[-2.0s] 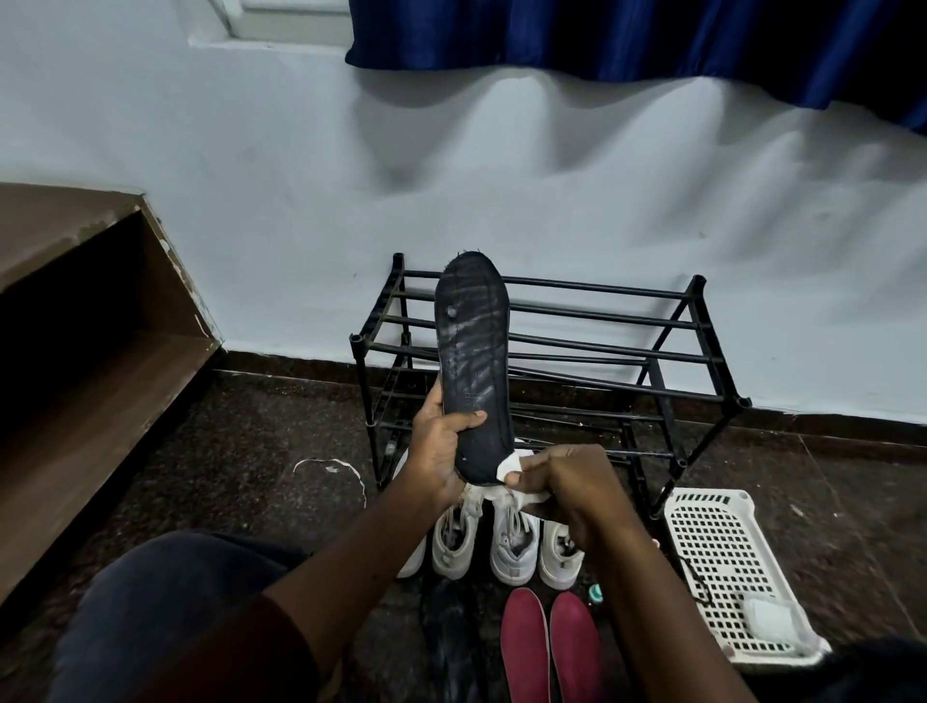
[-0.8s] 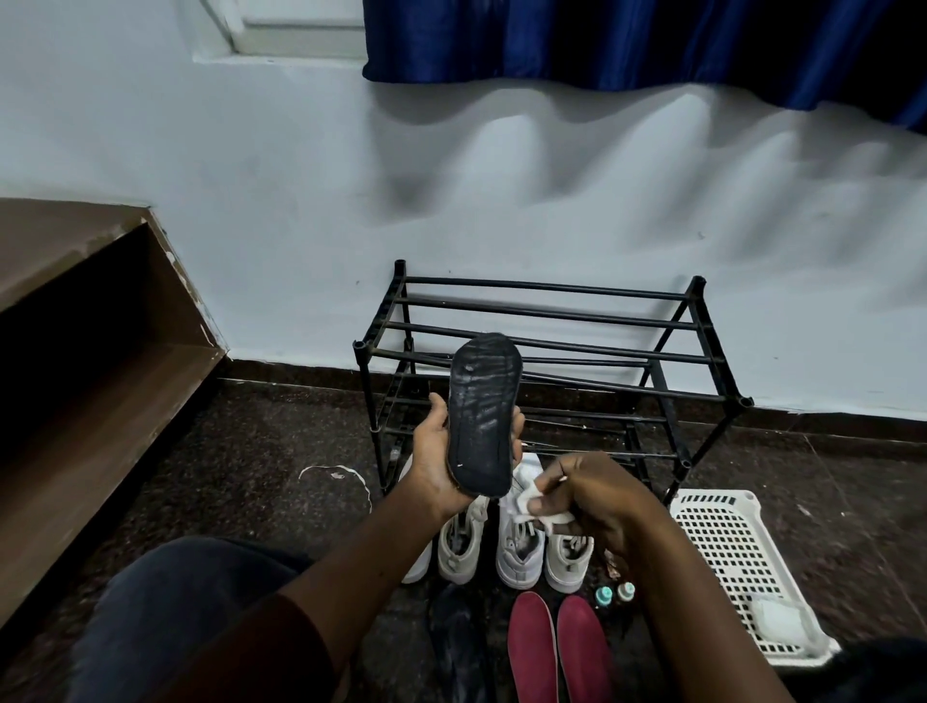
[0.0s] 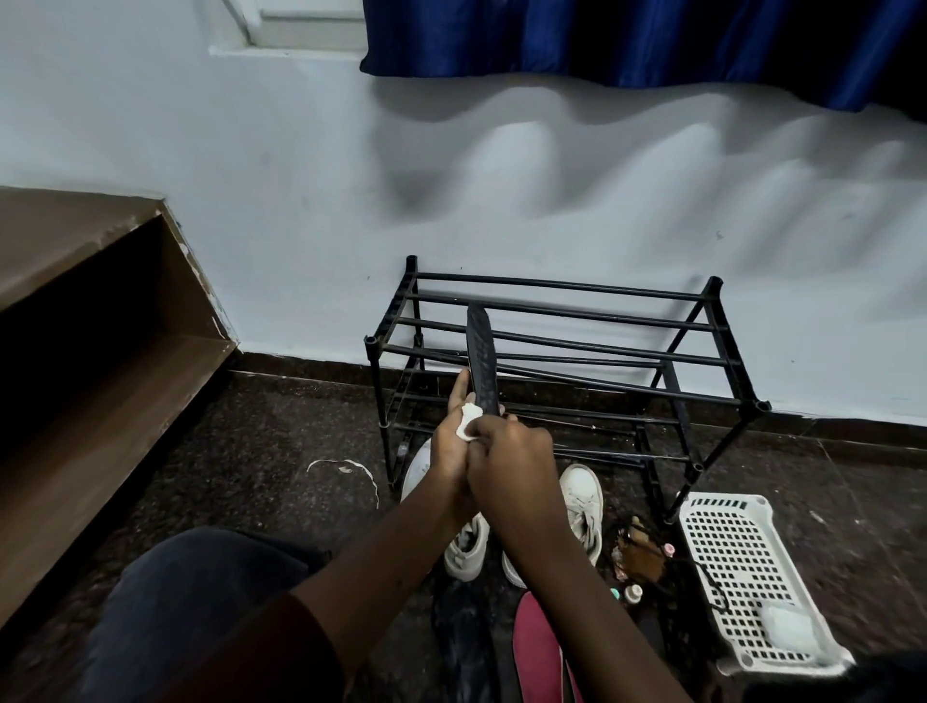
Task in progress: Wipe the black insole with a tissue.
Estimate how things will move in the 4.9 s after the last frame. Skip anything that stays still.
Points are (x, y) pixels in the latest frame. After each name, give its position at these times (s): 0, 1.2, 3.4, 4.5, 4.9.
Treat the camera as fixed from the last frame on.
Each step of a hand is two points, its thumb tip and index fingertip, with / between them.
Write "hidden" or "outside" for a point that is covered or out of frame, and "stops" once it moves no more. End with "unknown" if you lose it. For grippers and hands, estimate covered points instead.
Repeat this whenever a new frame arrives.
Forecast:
black insole: (484, 374) (490, 378) (515, 385) (492, 371) (488, 374)
crumpled white tissue: (469, 420) (463, 473) (475, 422) (503, 435) (484, 468)
left hand: (476, 407)/(474, 375) (460, 378)/(519, 379) (480, 380)/(544, 390) (450, 369)/(518, 378) (445, 373)/(510, 378)
right hand: (487, 435)/(461, 424) (496, 523)/(461, 508) (498, 456)/(481, 437) (525, 473)/(507, 451) (507, 518)/(480, 486)

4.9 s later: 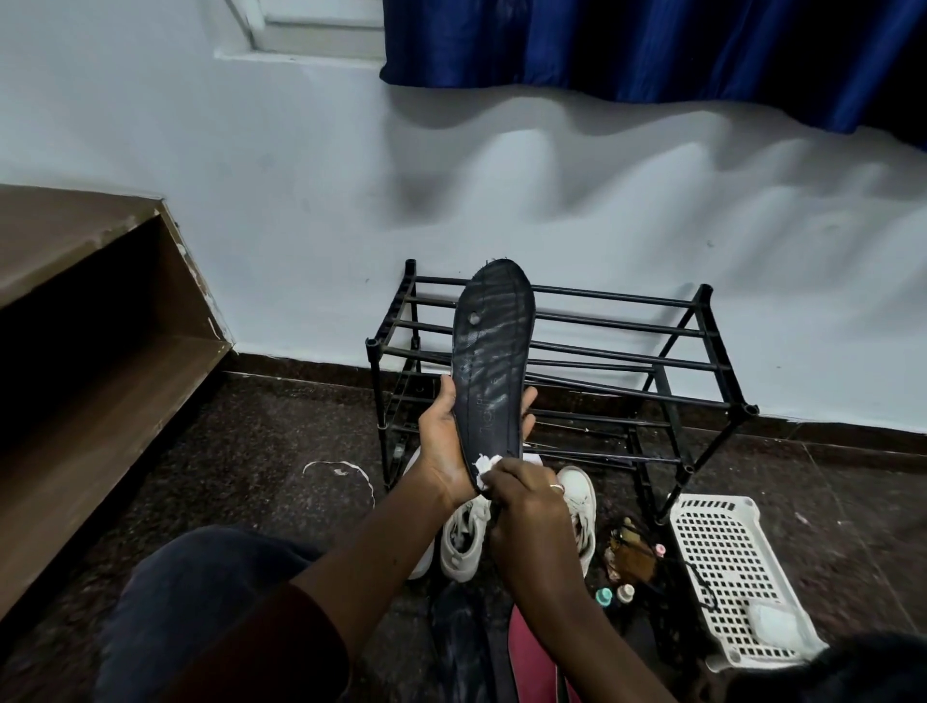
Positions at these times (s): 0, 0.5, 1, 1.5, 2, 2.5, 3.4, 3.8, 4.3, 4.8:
black insole: (490, 377) (524, 384) (535, 393) (530, 404) (522, 392) (553, 385) (563, 409) (557, 407) (545, 397) (541, 394)
crumpled white tissue: (487, 468) (514, 408) (502, 411) (489, 455) (479, 450) (501, 427) (549, 439) (543, 451) (526, 464) (525, 474)
left hand: (448, 375)/(511, 380) (478, 389)/(546, 412) (505, 401)/(556, 421) (505, 399)/(560, 418) (489, 396)/(547, 410) (527, 398)/(571, 421) (531, 383)/(580, 420) (520, 395)/(580, 415) (509, 385)/(571, 414) (500, 386)/(562, 406)
right hand: (509, 516)/(483, 485) (531, 449)/(510, 436) (512, 448)/(490, 422) (489, 476)/(471, 435) (498, 476)/(478, 473) (526, 427)/(512, 388) (556, 464)/(545, 452) (553, 453)/(552, 442) (536, 460)/(551, 435) (539, 471)/(534, 455)

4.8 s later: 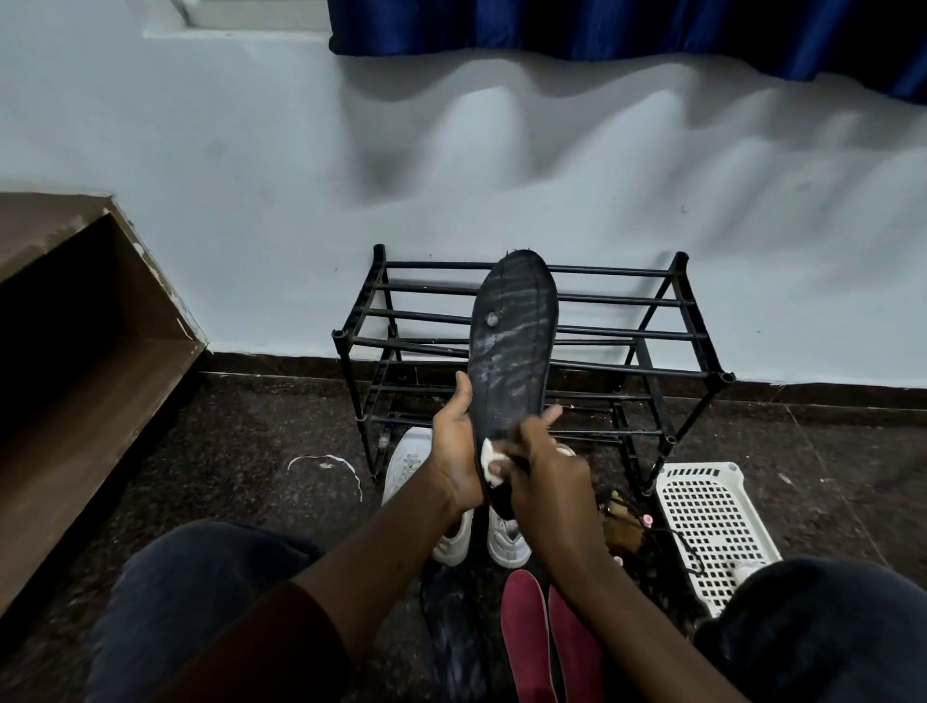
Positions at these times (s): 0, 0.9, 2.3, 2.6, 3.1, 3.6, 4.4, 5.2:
black insole: (510, 377) (508, 390) (527, 388) (503, 386) (508, 383) (511, 382) (495, 386) (490, 380)
crumpled white tissue: (492, 461) (501, 483) (512, 403) (486, 454) (517, 414) (519, 398) (481, 456) (466, 457)
left hand: (467, 371)/(532, 388) (463, 373)/(525, 384) (498, 394)/(545, 403) (474, 389)/(521, 397) (480, 391)/(531, 401) (483, 394)/(535, 405) (468, 390)/(519, 386) (458, 382)/(513, 381)
right hand: (509, 457)/(500, 441) (512, 490)/(490, 471) (521, 424)/(513, 411) (511, 495)/(491, 465) (533, 451)/(517, 436) (527, 425)/(519, 417) (507, 482)/(480, 460) (490, 470)/(466, 451)

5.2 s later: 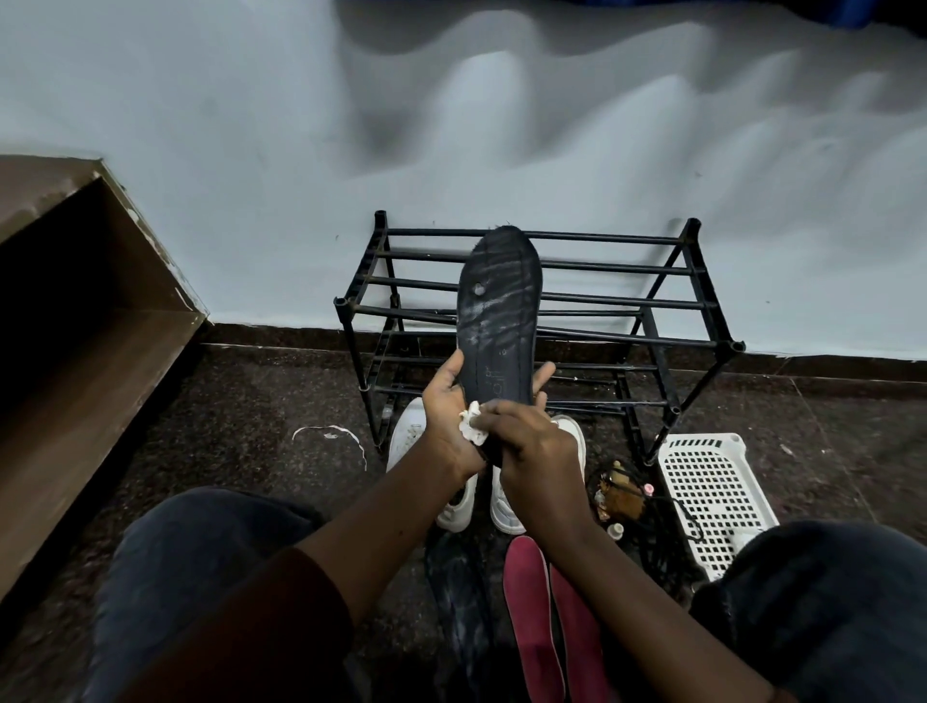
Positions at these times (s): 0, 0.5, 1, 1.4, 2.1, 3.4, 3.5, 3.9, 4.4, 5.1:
black insole: (497, 348) (498, 343) (497, 341) (507, 347) (513, 351) (520, 393) (513, 392) (524, 400) (512, 401) (525, 407)
crumpled white tissue: (472, 423) (515, 378) (499, 416) (511, 389) (521, 381) (528, 398) (509, 422) (542, 385) (501, 433) (498, 427)
left hand: (463, 349)/(520, 349) (465, 352)/(528, 359) (465, 350)/(516, 352) (472, 355)/(529, 363) (480, 366)/(538, 373) (488, 372)/(548, 393) (479, 369)/(544, 384) (497, 372)/(555, 395) (465, 364)/(549, 390) (485, 376)/(556, 402)
right hand: (497, 437)/(473, 417) (527, 404)/(516, 384) (515, 441)/(501, 425) (532, 413)/(512, 397) (536, 393)/(525, 381) (547, 431)/(531, 416) (534, 451)/(515, 440) (551, 412)/(545, 398) (528, 451)/(509, 447) (520, 454)/(502, 433)

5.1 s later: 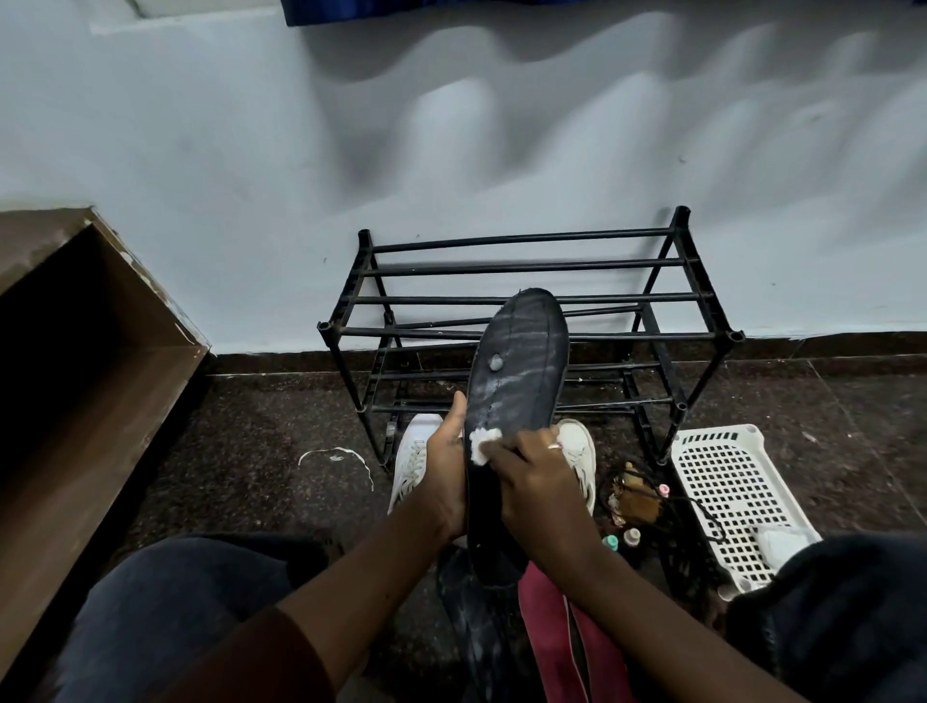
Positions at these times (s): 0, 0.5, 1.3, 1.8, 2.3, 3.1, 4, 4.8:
black insole: (510, 420) (523, 442) (527, 451) (544, 470) (522, 450) (520, 449) (529, 477) (536, 473)
crumpled white tissue: (484, 444) (499, 422) (488, 439) (519, 408) (484, 446) (485, 466) (491, 450) (521, 405)
left hand: (466, 392)/(541, 413) (486, 407)/(547, 425) (496, 444)/(533, 458) (531, 433)/(569, 443) (475, 409)/(545, 435) (479, 411)/(541, 432) (496, 425)/(541, 446) (505, 413)/(559, 434)
right hand: (509, 470)/(489, 450) (521, 436)/(505, 428) (514, 473)/(494, 453) (537, 436)/(518, 409) (508, 465)/(486, 457) (513, 489)/(495, 478) (509, 453)/(494, 452) (533, 428)/(527, 426)

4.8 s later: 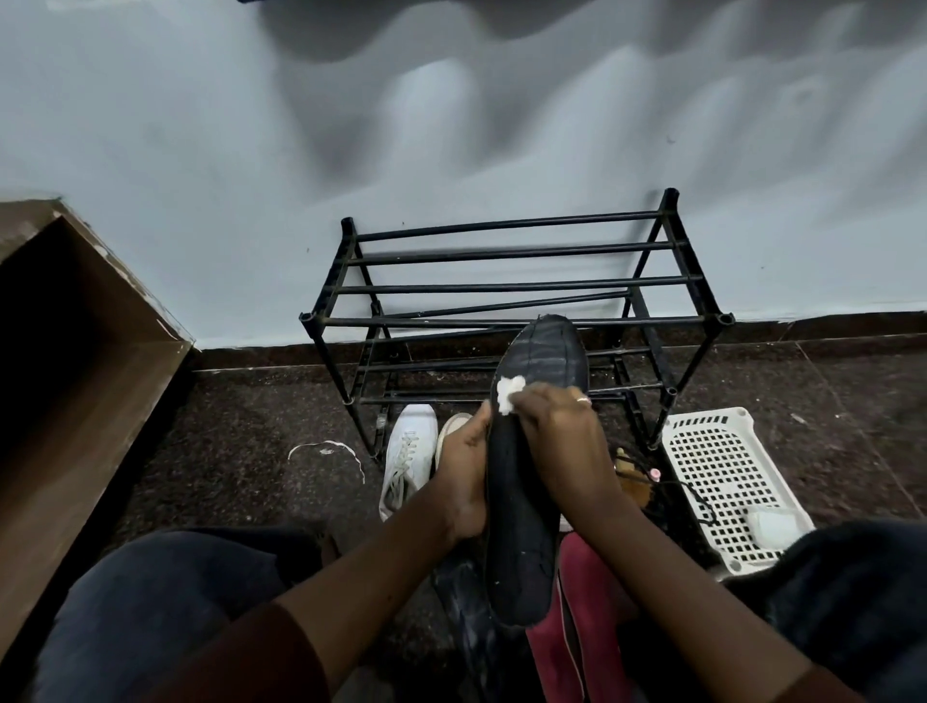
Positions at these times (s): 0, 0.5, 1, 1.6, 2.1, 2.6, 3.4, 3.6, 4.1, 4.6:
black insole: (524, 461) (510, 453) (513, 452) (508, 442) (507, 426) (484, 391) (468, 371) (480, 375) (464, 366) (480, 351)
crumpled white tissue: (508, 393) (491, 419) (490, 428) (472, 392) (484, 367) (447, 440) (439, 452) (449, 436) (447, 449) (482, 427)
left hand: (492, 401)/(547, 421) (475, 385)/(530, 408) (463, 389)/(533, 424) (458, 387)/(519, 409) (463, 375)/(521, 390) (424, 359)/(513, 383) (410, 358)/(498, 365) (426, 354)/(506, 363) (417, 359)/(499, 365) (430, 353)/(510, 358)
right hand: (521, 416)/(515, 414) (512, 449)/(495, 440) (501, 446)/(489, 433) (485, 419)/(476, 427) (508, 399)/(481, 369) (467, 470)/(440, 427) (459, 474)/(439, 429) (469, 451)/(442, 399) (474, 472)/(449, 429) (501, 453)/(492, 408)

